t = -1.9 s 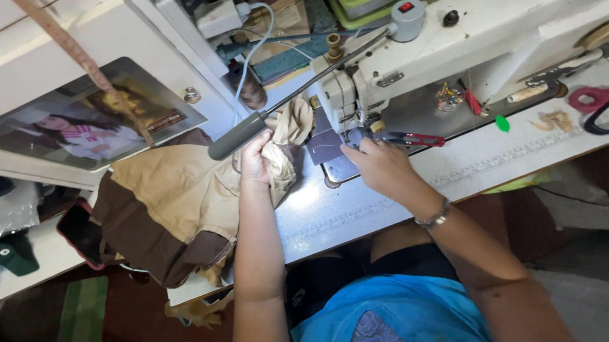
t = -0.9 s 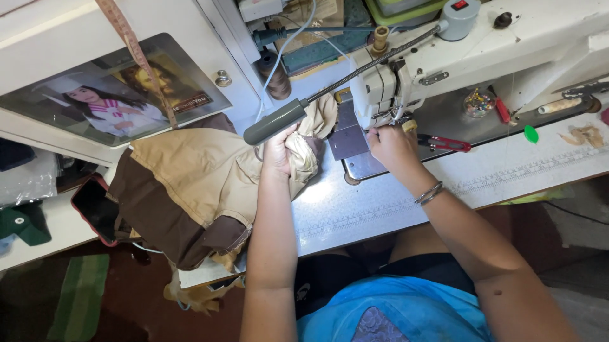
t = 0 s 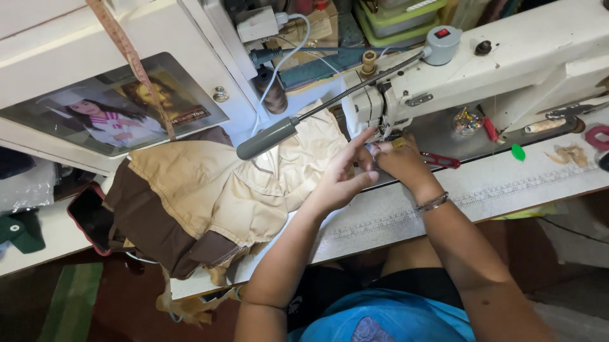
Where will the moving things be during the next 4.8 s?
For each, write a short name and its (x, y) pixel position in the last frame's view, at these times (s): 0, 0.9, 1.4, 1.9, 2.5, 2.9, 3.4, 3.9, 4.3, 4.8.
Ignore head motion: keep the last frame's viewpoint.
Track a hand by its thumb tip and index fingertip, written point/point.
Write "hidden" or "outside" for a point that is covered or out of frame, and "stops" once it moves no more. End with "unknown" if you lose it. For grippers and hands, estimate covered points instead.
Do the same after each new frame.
beige garment with brown trim: (228, 185) (228, 185) (228, 185) (228, 185) (228, 185) (228, 185) (228, 185) (228, 185) (237, 200) (241, 215)
left hand: (376, 176)/(372, 131) (380, 159)/(379, 140) (376, 172)/(373, 153) (349, 169)/(348, 166) (334, 172)/(336, 163) (334, 171)/(339, 162) (347, 167)/(359, 156) (347, 168)/(361, 157) (308, 241)/(302, 217) (283, 284)/(278, 290)
right hand: (362, 148)/(374, 149) (370, 152)/(377, 153) (383, 147)/(389, 144) (417, 144)/(419, 135) (398, 163)/(396, 153) (369, 164)/(362, 149) (372, 172)/(363, 159) (374, 165)/(368, 151) (353, 189)/(352, 163) (336, 211)/(325, 196)

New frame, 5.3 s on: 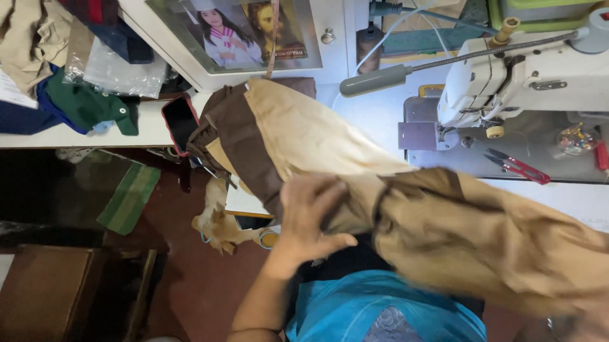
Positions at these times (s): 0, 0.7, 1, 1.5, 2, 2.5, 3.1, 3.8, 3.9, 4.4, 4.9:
beige garment with brown trim: (381, 199) (422, 210) (388, 184) (377, 175) (386, 179) (351, 137) (359, 147) (343, 131) (341, 132) (347, 142) (348, 140)
brown drawstring shorts: (293, 87) (293, 87) (250, 125) (262, 120) (251, 120) stops
gray gooseneck lamp: (373, 81) (373, 81) (373, 81) (373, 81) (373, 81) (373, 81) (368, 85) (383, 109) stops
left hand: (358, 240)/(343, 187) (343, 122)/(339, 103) (309, 147)/(276, 103) (308, 120)/(297, 105) (359, 177)/(361, 170) (309, 144)/(306, 119) (375, 98)/(363, 73) (367, 167)/(351, 149) (385, 180)/(380, 156) (322, 185)/(316, 169) (299, 173)/(298, 164)
right hand: (508, 274)/(539, 201) (569, 264)/(575, 232) (443, 225)/(435, 191) (403, 213)/(407, 188) (426, 212)/(430, 172) (405, 154)/(390, 135) (390, 158)/(385, 138) (401, 150)/(396, 132) (406, 149)/(397, 133) (428, 177)/(408, 148) (435, 165)/(412, 140)

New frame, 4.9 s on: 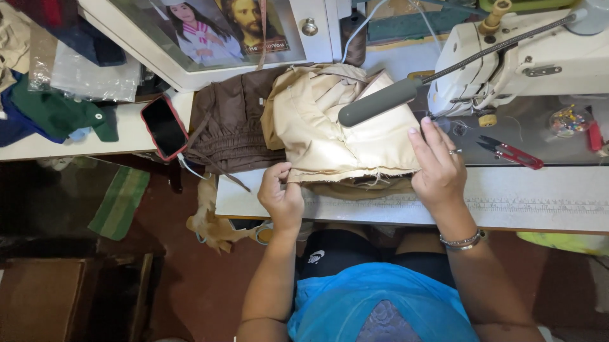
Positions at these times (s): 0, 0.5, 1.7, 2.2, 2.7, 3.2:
beige garment with brown trim: (341, 135) (342, 134) (358, 126) (358, 127) (347, 114) (347, 114)
left hand: (292, 172)/(290, 163) (301, 149)/(310, 130) (323, 156)/(324, 108) (360, 147)/(355, 122) (360, 145)/(357, 117) (356, 142)/(355, 116)
right hand: (434, 156)/(409, 131) (422, 172)/(401, 137) (410, 174)/(416, 142) (385, 80)/(384, 61) outside (390, 6)/outside

